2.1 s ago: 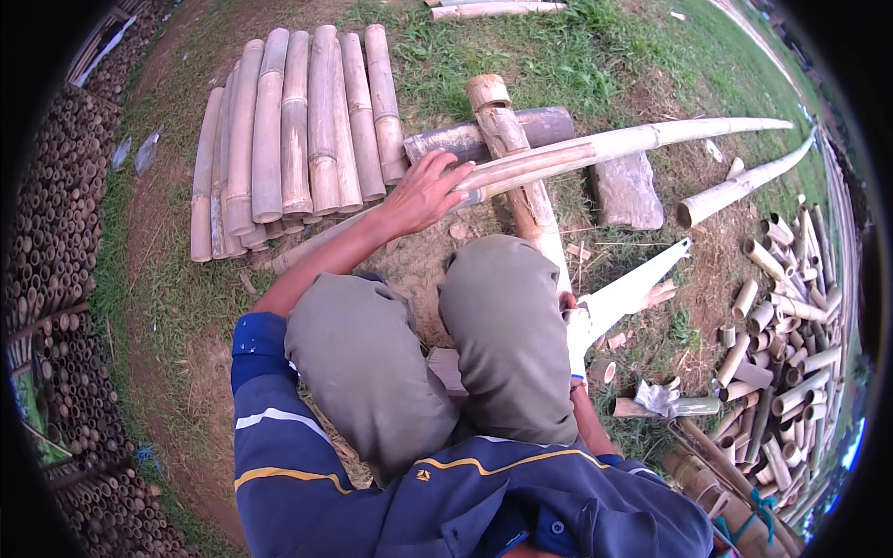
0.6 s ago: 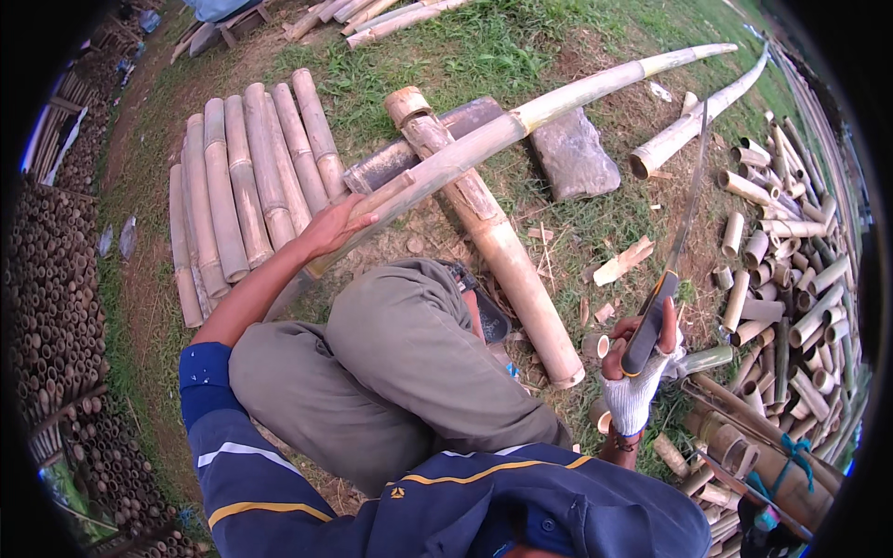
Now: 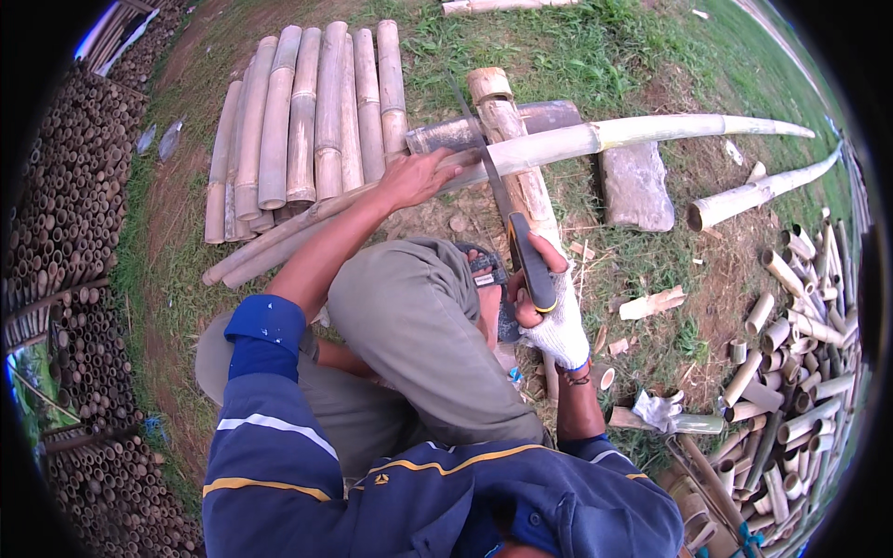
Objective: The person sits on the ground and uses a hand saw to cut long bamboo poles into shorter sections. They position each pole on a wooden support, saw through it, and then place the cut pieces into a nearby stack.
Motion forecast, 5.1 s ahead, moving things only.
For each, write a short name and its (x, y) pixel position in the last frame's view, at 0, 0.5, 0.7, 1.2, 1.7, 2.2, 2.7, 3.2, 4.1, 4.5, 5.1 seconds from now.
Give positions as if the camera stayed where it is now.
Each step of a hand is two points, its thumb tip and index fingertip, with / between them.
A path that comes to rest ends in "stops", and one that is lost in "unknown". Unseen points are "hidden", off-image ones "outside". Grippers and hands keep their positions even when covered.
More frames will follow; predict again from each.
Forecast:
hand saw with black and yellow handle: (505, 206) (519, 252) (520, 240) (517, 251) (497, 156) (487, 159) (497, 180) (525, 255) (481, 137) (500, 210) (508, 242)
thin bamboo measuring stick: (318, 213) (324, 220) (323, 217) (325, 214) (333, 208) (346, 237) stops
left hand: (462, 169)/(449, 153) (467, 198)/(453, 157) (464, 196)/(453, 156) (464, 197)/(453, 157) (469, 195)/(453, 150) (456, 192)/(445, 157) (459, 187)/(446, 157) (454, 193)/(445, 164) (458, 190)/(452, 158) (456, 197)/(448, 159) (451, 203)/(441, 167)
right hand: (520, 301)/(528, 235) (536, 351)/(552, 307) (545, 334)/(553, 302) (545, 347)/(549, 319) (524, 233)/(529, 201) (509, 240)/(521, 200) (517, 266)/(529, 232) (548, 352)/(558, 329) (499, 220)/(509, 181) (522, 288)/(532, 246) (526, 324)/(537, 289)

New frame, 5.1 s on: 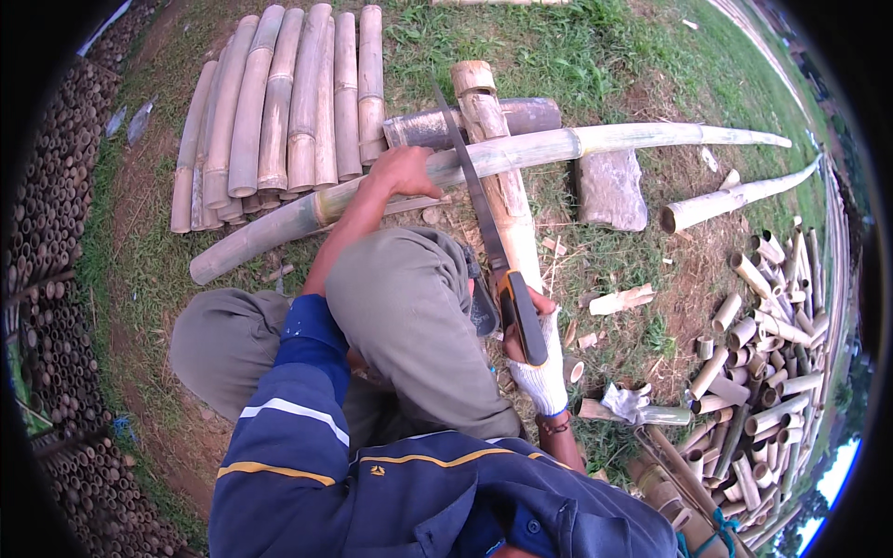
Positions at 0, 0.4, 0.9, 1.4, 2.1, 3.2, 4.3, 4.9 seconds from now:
hand saw with black and yellow handle: (491, 237) (491, 243) (478, 177) (475, 146) (475, 168) (475, 166) (482, 216) (488, 254)
right hand: (506, 320)/(518, 285) (502, 339)/(520, 304) (496, 263)/(508, 221) (486, 221)/(494, 183) (492, 253)/(505, 214) (493, 250)/(509, 213) (503, 302)/(516, 267) (491, 329)/(509, 290)

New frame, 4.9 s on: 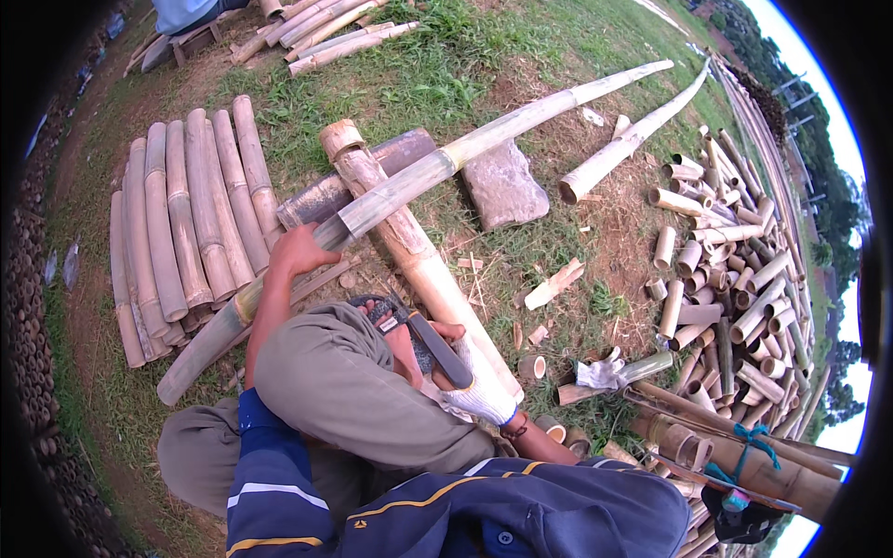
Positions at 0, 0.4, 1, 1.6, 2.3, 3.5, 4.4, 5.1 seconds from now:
hand saw with black and yellow handle: (395, 300) (395, 310) (392, 300) (394, 293) (405, 306) (394, 306) (385, 278) (369, 242)
left hand: (335, 259)/(315, 228) (333, 256)/(316, 234) (328, 259)/(314, 238) (335, 256)/(318, 232) (335, 261)/(316, 231) (332, 257)/(319, 244) (341, 256)/(328, 241) (345, 253)/(334, 240)
right hand: (426, 365)/(427, 324) (438, 383)/(434, 341) (422, 375)/(424, 328) (430, 362)/(427, 327) (454, 385)/(456, 350) (437, 390)/(434, 348) (420, 345)/(419, 310) (407, 323)/(411, 286)

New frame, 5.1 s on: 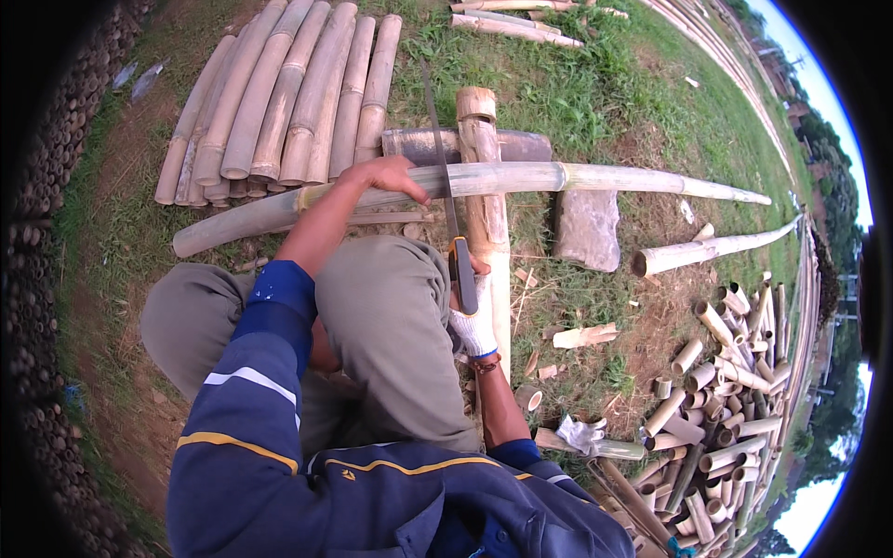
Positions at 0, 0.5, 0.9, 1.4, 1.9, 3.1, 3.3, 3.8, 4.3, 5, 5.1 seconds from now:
hand saw with black and yellow handle: (449, 206) (446, 189) (463, 308) (458, 269) (437, 184) (444, 248) (440, 182) (445, 261) (451, 288) stops
right hand: (445, 298)/(467, 266) (453, 261)/(474, 226) (469, 408)/(494, 371) (445, 337)/(466, 301) (433, 250)/(451, 215) (442, 321)/(464, 285) (427, 246)/(444, 215) (446, 342)/(466, 306) (461, 374)/(472, 338) (448, 374)/(465, 338) (449, 378)/(468, 341)

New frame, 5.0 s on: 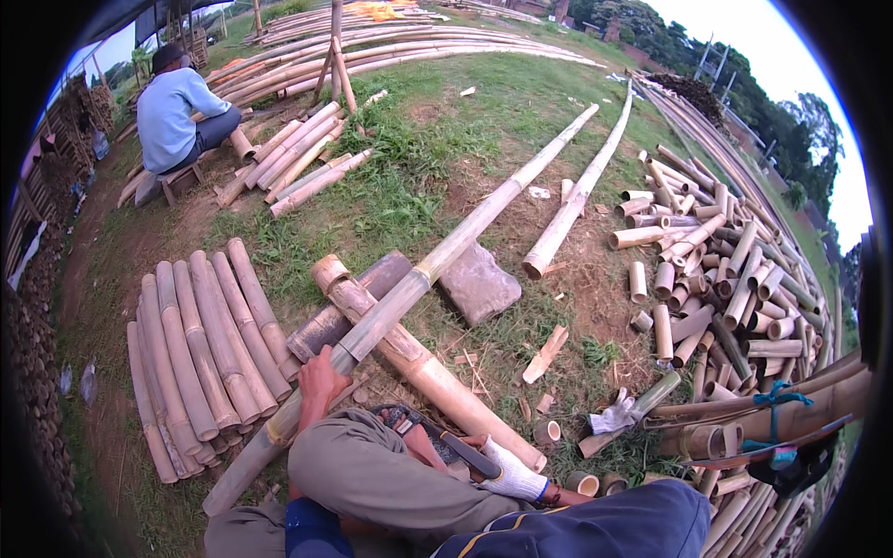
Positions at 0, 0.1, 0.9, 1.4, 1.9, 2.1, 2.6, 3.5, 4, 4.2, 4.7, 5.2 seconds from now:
hand saw with black and yellow handle: (412, 416) (413, 415) (384, 384) (410, 414) (381, 388) (406, 407) (401, 394) (399, 402) (405, 408) (414, 414) (369, 374) (353, 360)
long bamboo pole: (421, 276) (423, 277) (423, 275) (421, 276) (422, 274) (422, 276) (440, 280) (424, 276) stops
right hand: (461, 470)/(453, 437) (463, 472)/(457, 438) (428, 442)/(424, 409) (460, 471)/(453, 438) (428, 457)/(417, 419) (461, 478)/(448, 440) (441, 464)/(429, 429) (446, 468)/(434, 431) (446, 472)/(434, 435) (456, 476)/(440, 440) (406, 441)/(396, 402) (388, 416)/(378, 381)

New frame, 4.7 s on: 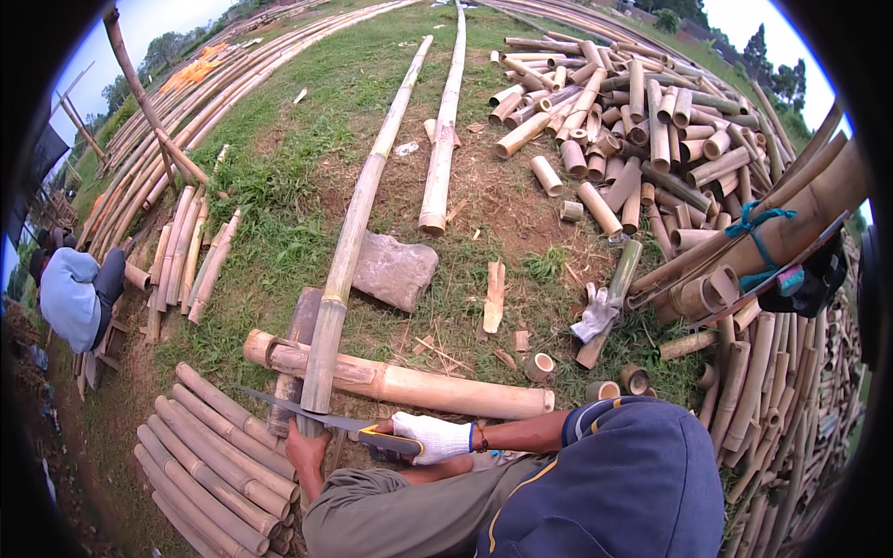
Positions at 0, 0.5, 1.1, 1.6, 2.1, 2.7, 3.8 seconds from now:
hand saw with black and yellow handle: (338, 423) (319, 417) (383, 423) (362, 417) (312, 419) (305, 414) (393, 414)
long bamboo pole: (336, 290) (335, 294) (351, 240) stops
short greenish bamboo section: hidden hidden (302, 509) outside outside outside (211, 547)
left hand: (328, 435)/(296, 417) (331, 432)/(301, 419) (308, 439)/(272, 426) (128, 526)/(121, 531) unknown
right hand: (407, 460)/(377, 431) (380, 446)/(352, 421) (461, 451)/(436, 427) (453, 448)/(433, 419) (471, 374)/(455, 343) (451, 386)/(439, 361) (472, 415)/(452, 395)

